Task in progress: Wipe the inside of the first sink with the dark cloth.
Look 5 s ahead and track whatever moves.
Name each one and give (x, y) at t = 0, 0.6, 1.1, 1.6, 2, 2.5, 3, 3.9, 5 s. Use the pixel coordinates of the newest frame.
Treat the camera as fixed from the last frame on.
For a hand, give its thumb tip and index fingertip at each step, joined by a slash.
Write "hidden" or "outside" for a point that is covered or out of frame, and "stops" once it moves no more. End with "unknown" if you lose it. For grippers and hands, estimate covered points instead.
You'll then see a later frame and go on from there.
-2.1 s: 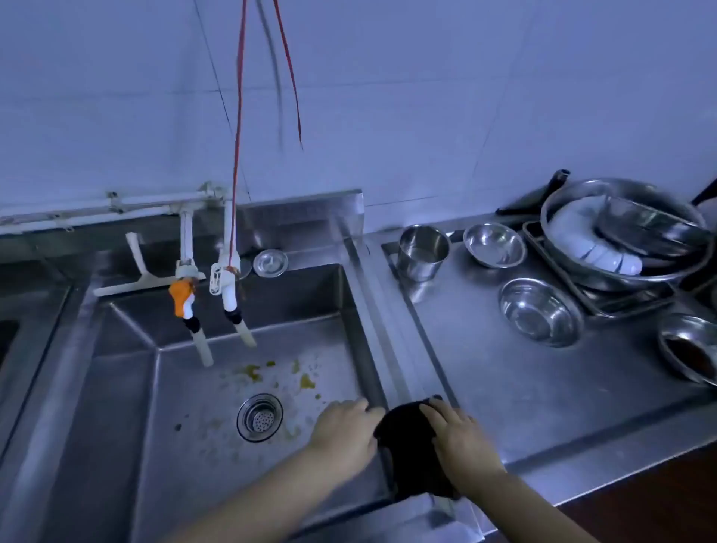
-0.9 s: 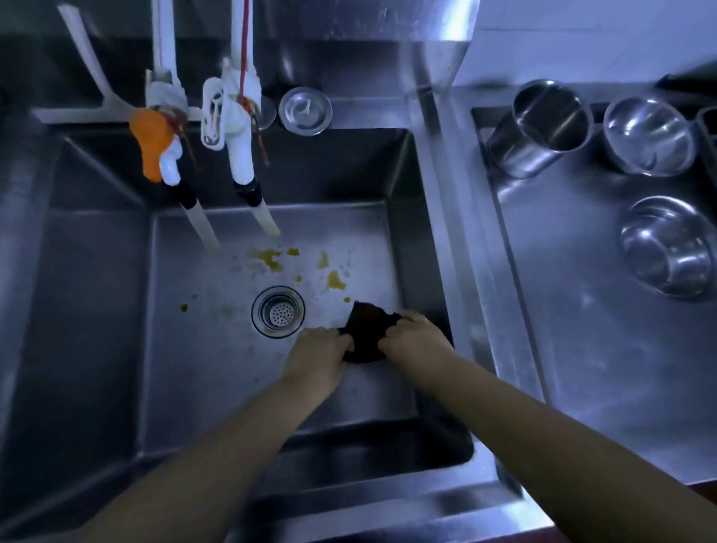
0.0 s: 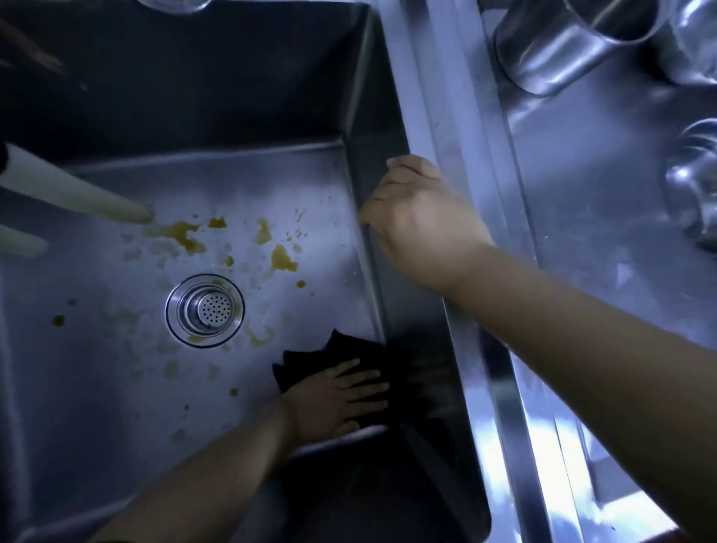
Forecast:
dark brown cloth: (336, 375) (303, 198) (283, 226) (297, 377) (291, 311) (269, 227) (257, 342) (244, 222) (269, 199)
left hand: (354, 427)/(372, 407) (343, 211)/(347, 175) (319, 237)/(325, 204) (325, 414)/(338, 382) (315, 337)/(324, 306) (307, 237)/(301, 199) (285, 373)/(282, 321) (108, 444)/(41, 385) (94, 423)/(48, 378)
right hand: (407, 224)/(386, 231) (406, 204)/(391, 225) (409, 215)/(389, 230) (416, 227)/(393, 236) (422, 222)/(398, 236) (412, 220)/(393, 230) (403, 270)/(378, 266) (204, 228)/(232, 191) (233, 201)/(261, 162)

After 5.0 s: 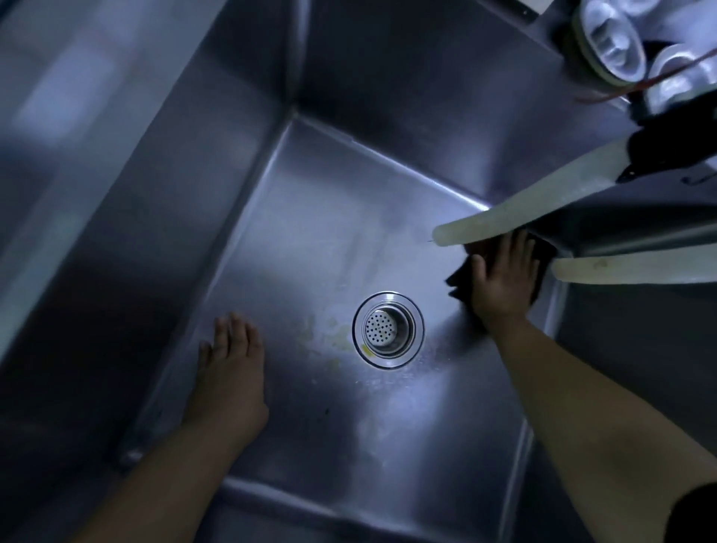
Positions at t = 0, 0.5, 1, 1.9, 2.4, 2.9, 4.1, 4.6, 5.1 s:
dark brown cloth: (502, 272) (386, 189) (291, 236) (274, 276) (270, 439) (316, 286) (364, 424) (402, 422) (449, 418)
left hand: (262, 383)/(248, 315) (247, 376)/(247, 309) (247, 371)/(243, 321) outside outside outside outside outside outside
right hand: (476, 257)/(508, 238) (352, 170)/(400, 178) (256, 253)/(258, 206) (231, 302)/(245, 247) (263, 491)/(226, 461) (290, 313)/(286, 260) (338, 455)/(330, 397) (373, 451)/(367, 397) (423, 437)/(424, 384)

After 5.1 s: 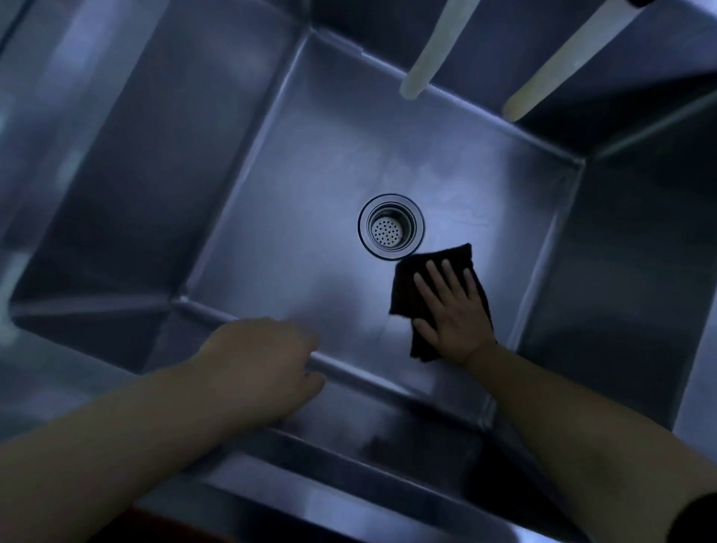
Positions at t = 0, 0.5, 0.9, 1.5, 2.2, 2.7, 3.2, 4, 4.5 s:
dark brown cloth: (439, 300) (403, 243) (403, 240) (409, 241) (410, 241) (414, 255) (458, 209) (327, 210) (395, 312)
left hand: (327, 364)/(314, 346) (342, 260)/(370, 207) (347, 255)/(374, 217) (345, 257)/(373, 220) (346, 260)/(373, 218) (339, 261)/(373, 218) (344, 270)/(365, 192) (268, 239)/(276, 187) (285, 274)/(310, 227)
right hand: (415, 315)/(419, 271) (372, 244)/(391, 229) (379, 239)/(379, 240) (374, 253)/(387, 234) (371, 242)/(378, 225) (386, 260)/(390, 243) (425, 211)/(442, 190) (301, 236)/(299, 204) (369, 337)/(363, 303)

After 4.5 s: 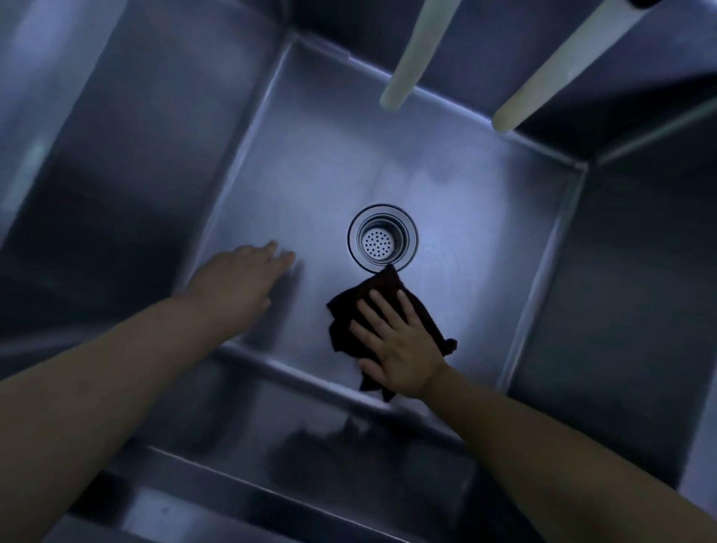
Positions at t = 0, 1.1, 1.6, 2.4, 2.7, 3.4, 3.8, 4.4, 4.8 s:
dark brown cloth: (387, 329) (438, 290) (458, 266) (489, 228) (433, 158) (404, 143) (509, 177) (307, 84) (289, 151)
left hand: (267, 295)/(293, 244) (288, 315)/(327, 251) (297, 319)/(329, 252) (255, 338)/(292, 282) (299, 287)/(327, 240) (292, 293)/(326, 245) (299, 279)/(325, 243) (299, 309)/(320, 258) (293, 293)/(314, 253)
right hand: (360, 356)/(353, 320) (403, 282)/(432, 268) unknown

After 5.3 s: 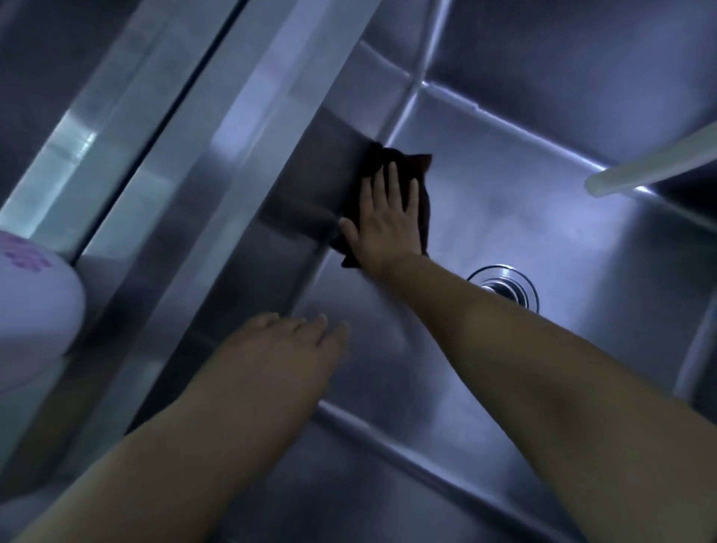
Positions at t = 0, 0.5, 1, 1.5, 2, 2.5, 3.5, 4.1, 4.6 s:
dark brown cloth: (384, 205) (365, 368) (465, 203) (426, 340) (544, 391) (555, 234) (553, 410) (648, 287) (631, 418)
left hand: (311, 405)/(319, 346) (344, 387)/(362, 315) (379, 381)/(388, 340) (402, 358)/(424, 299) (423, 407)/(444, 341) (440, 376)/(447, 329) (461, 376)/(463, 343) (450, 382)/(456, 346) (457, 390)/(450, 363)
right hand: (343, 216)/(368, 175) (339, 410)/(320, 383) (432, 225)/(437, 186) (395, 374)/(389, 330) (509, 414)/(505, 372) (511, 229)/(537, 197) (506, 423)/(518, 376) (606, 293)/(624, 257) (580, 399)/(626, 382)

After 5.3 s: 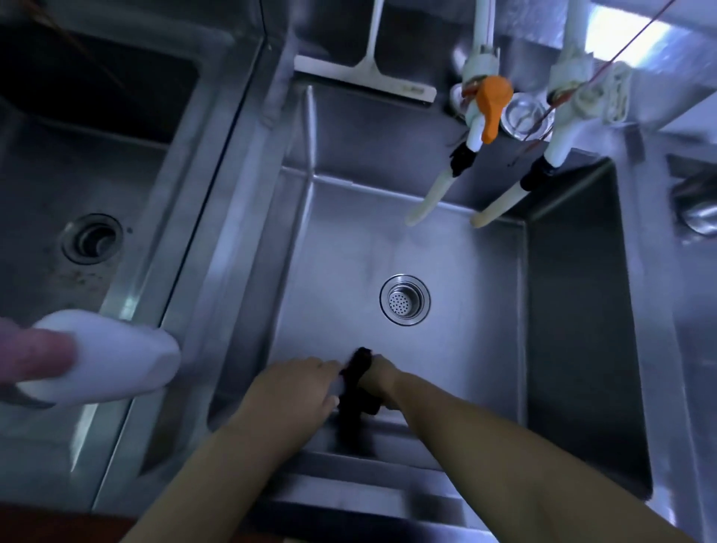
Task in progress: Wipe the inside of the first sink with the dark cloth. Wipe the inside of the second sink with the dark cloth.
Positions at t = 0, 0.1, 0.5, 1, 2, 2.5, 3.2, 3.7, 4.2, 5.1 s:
dark brown cloth: (358, 383) (340, 369) (354, 367) (353, 503) hidden outside outside outside outside outside
left hand: (340, 383)/(343, 357) (329, 388)/(332, 360) (323, 395)/(326, 323) (247, 484)/(289, 427) unknown
right hand: (351, 369)/(359, 361) (342, 376)/(347, 361) (357, 383)/(351, 344) outside/(315, 469) unknown

